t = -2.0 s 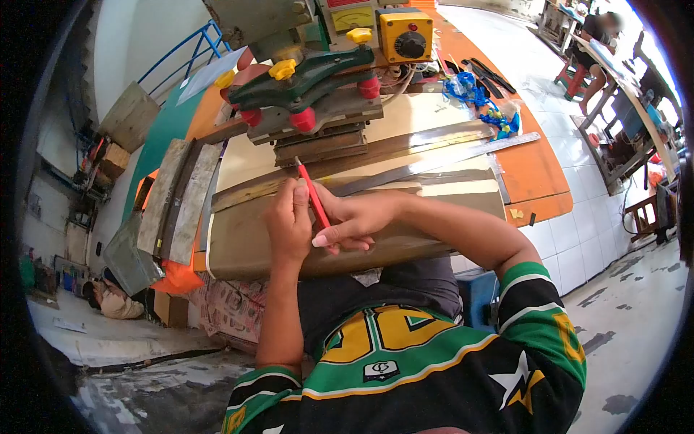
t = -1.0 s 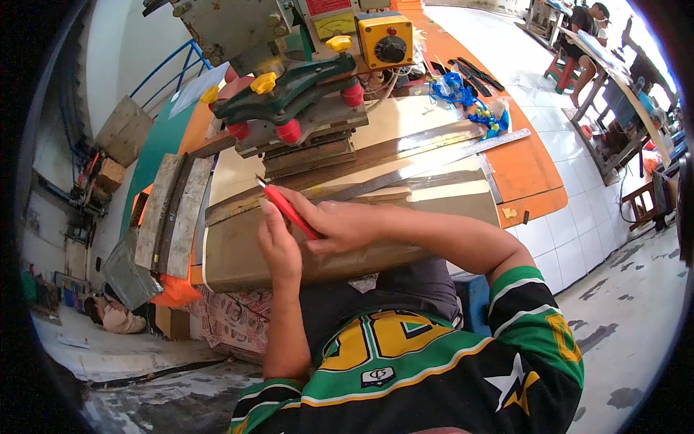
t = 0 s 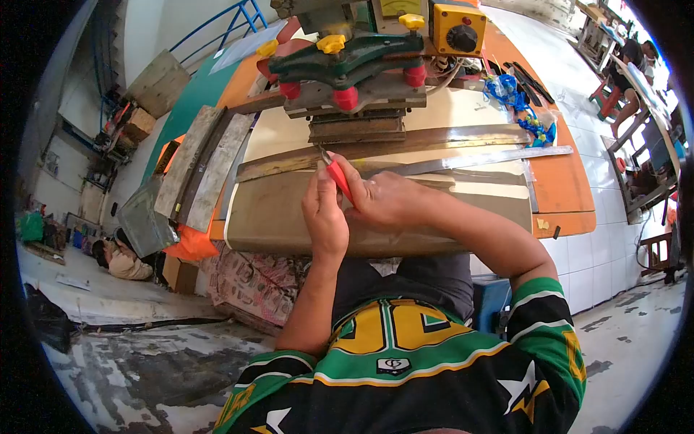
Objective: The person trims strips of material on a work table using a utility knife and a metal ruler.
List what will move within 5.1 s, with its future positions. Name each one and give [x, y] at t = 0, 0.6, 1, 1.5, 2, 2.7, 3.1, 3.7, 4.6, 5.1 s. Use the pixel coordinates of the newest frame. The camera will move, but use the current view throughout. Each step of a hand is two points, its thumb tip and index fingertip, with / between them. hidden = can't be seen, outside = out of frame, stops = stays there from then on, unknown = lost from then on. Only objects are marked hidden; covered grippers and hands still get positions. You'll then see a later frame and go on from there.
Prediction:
red utility knife: [339, 180] [343, 176] [342, 183] [333, 184] [332, 203] [332, 157] [336, 157] [338, 153] [345, 159] [334, 168]
left hand: [322, 169]/[341, 177] [329, 161]/[329, 169] [325, 169]/[336, 174] [320, 179]/[334, 194] [327, 203]/[332, 217] [243, 244]/[267, 237] unknown
right hand: [354, 209]/[339, 155] [354, 216]/[332, 158] [350, 224]/[338, 160] [353, 196]/[330, 155] [353, 185]/[312, 185] [346, 177]/[339, 147] [349, 173]/[344, 148] [347, 170]/[346, 145] [357, 151]/[358, 191] [348, 172]/[361, 159]

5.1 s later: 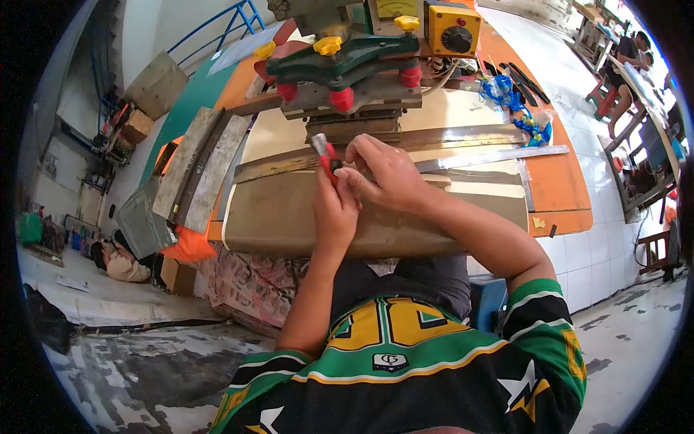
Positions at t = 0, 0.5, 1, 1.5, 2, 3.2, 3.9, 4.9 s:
red utility knife: [331, 168] [346, 174] [350, 173] [345, 176] [342, 179] [339, 178] [343, 166] [339, 172]
left hand: [345, 174]/[341, 164] [359, 184]/[345, 159] [358, 190]/[346, 165] [346, 205]/[335, 176] [346, 204]/[340, 178] [339, 206]/[333, 176] [338, 195]/[333, 158] [347, 195]/[335, 163]
right hand: [344, 172]/[357, 159] [343, 161]/[355, 170] [348, 166]/[363, 188] [348, 183]/[356, 182] [350, 189]/[353, 168] [351, 187]/[355, 171] [347, 166]/[357, 188] [346, 174]/[352, 170]

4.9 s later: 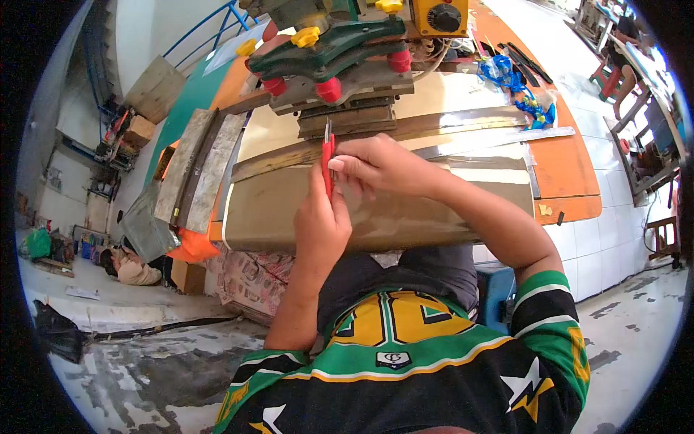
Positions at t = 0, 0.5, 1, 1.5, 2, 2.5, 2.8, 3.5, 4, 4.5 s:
red utility knife: [327, 166] [331, 172] [330, 176] [332, 180] [330, 186] [331, 184] [330, 182] [339, 170] [343, 169] [337, 174]
left hand: [338, 190]/[323, 157] [334, 195]/[326, 154] [331, 205]/[321, 161] [339, 207]/[327, 173] [350, 207]/[338, 178] [355, 208]/[325, 171] [359, 211]/[322, 175] [365, 201]/[318, 158] [365, 210]/[321, 167] [357, 207]/[318, 160]
right hand: [332, 169]/[341, 164] [336, 164]/[346, 195] [331, 182]/[349, 194] [339, 186]/[349, 176] [336, 189]/[341, 168] [332, 187]/[339, 172] [330, 180]/[341, 175] [336, 157]/[351, 159] [340, 154]/[342, 172] [333, 164]/[348, 164]

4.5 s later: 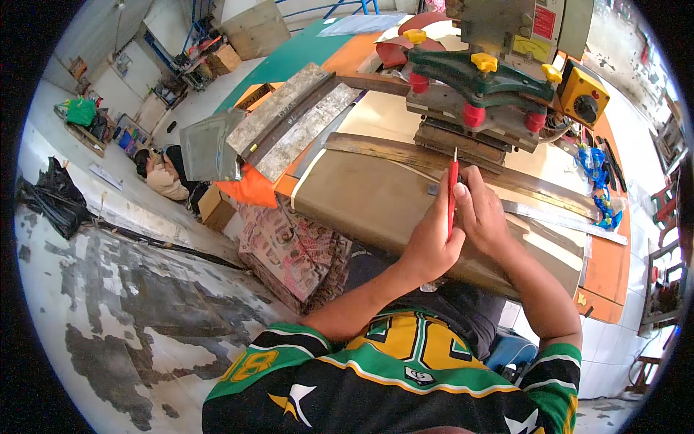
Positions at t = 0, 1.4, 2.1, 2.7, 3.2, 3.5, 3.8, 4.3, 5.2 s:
red utility knife: [452, 193] [457, 197] [458, 187] [460, 195] [462, 186] [455, 193] [456, 194] [464, 185] [468, 183]
left hand: [454, 229]/[442, 172] [463, 230]/[451, 174] [451, 225]/[449, 170] [468, 229]/[463, 174] [455, 223]/[453, 166] [461, 220]/[459, 170] [467, 228]/[460, 174] [456, 220]/[456, 168] [458, 220]/[461, 164]
right hand: [456, 183]/[462, 188] [464, 182]/[467, 187] [469, 169]/[449, 194] [469, 187]/[471, 183] [479, 165]/[462, 196] [470, 172]/[465, 190] [460, 186]/[467, 181] [474, 167]/[464, 194] [479, 165]/[461, 181]

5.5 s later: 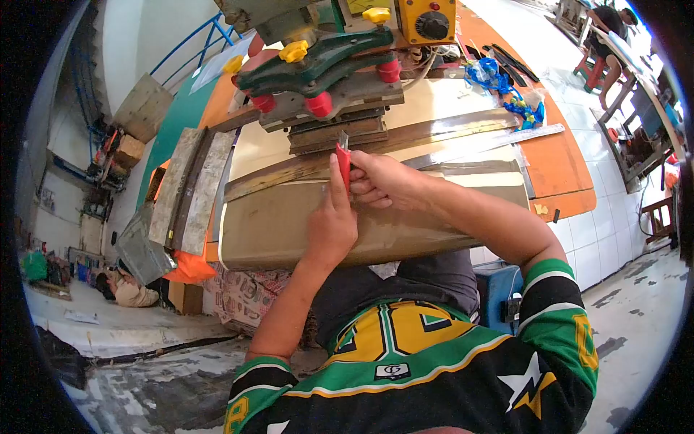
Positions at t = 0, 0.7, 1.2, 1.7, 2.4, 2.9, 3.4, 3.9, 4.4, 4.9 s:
left hand: [346, 206]/[326, 157] [368, 210]/[327, 165] [365, 206]/[337, 155] [367, 207]/[331, 157] [360, 199]/[335, 147] [366, 208]/[328, 157] [349, 205]/[323, 160] [361, 203]/[334, 154] [357, 206]/[330, 162] [368, 200]/[330, 151]
right hand: [343, 151]/[358, 175] [338, 162]/[342, 176] [345, 150]/[354, 155] [344, 152]/[346, 166] [344, 143]/[355, 164] [340, 159]/[347, 166] [343, 149]/[362, 174] [346, 141]/[355, 156] [339, 171]/[354, 157] [345, 138]/[342, 163]

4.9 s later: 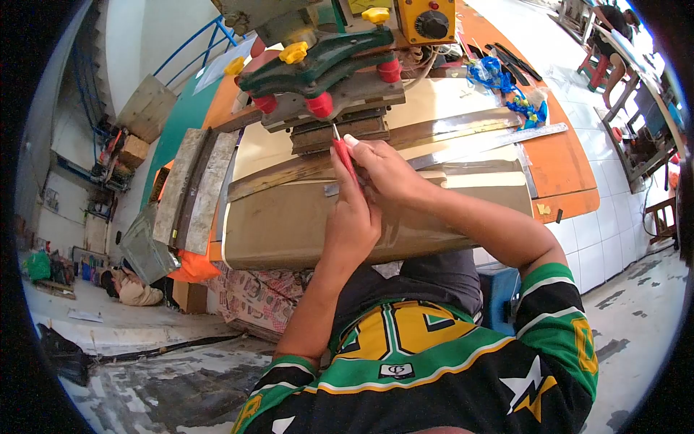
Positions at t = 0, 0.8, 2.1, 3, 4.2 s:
red utility knife: [346, 163] [341, 163] [345, 156] [333, 160] [338, 177]
left hand: [370, 200]/[331, 151] [372, 193]/[379, 186] [344, 190]/[360, 191] [329, 181]/[341, 172] [363, 199]/[340, 177]
right hand: [346, 139]/[343, 163] [338, 150]/[319, 159] [340, 143]/[348, 171] [331, 173]/[338, 154] [336, 187]/[346, 179]

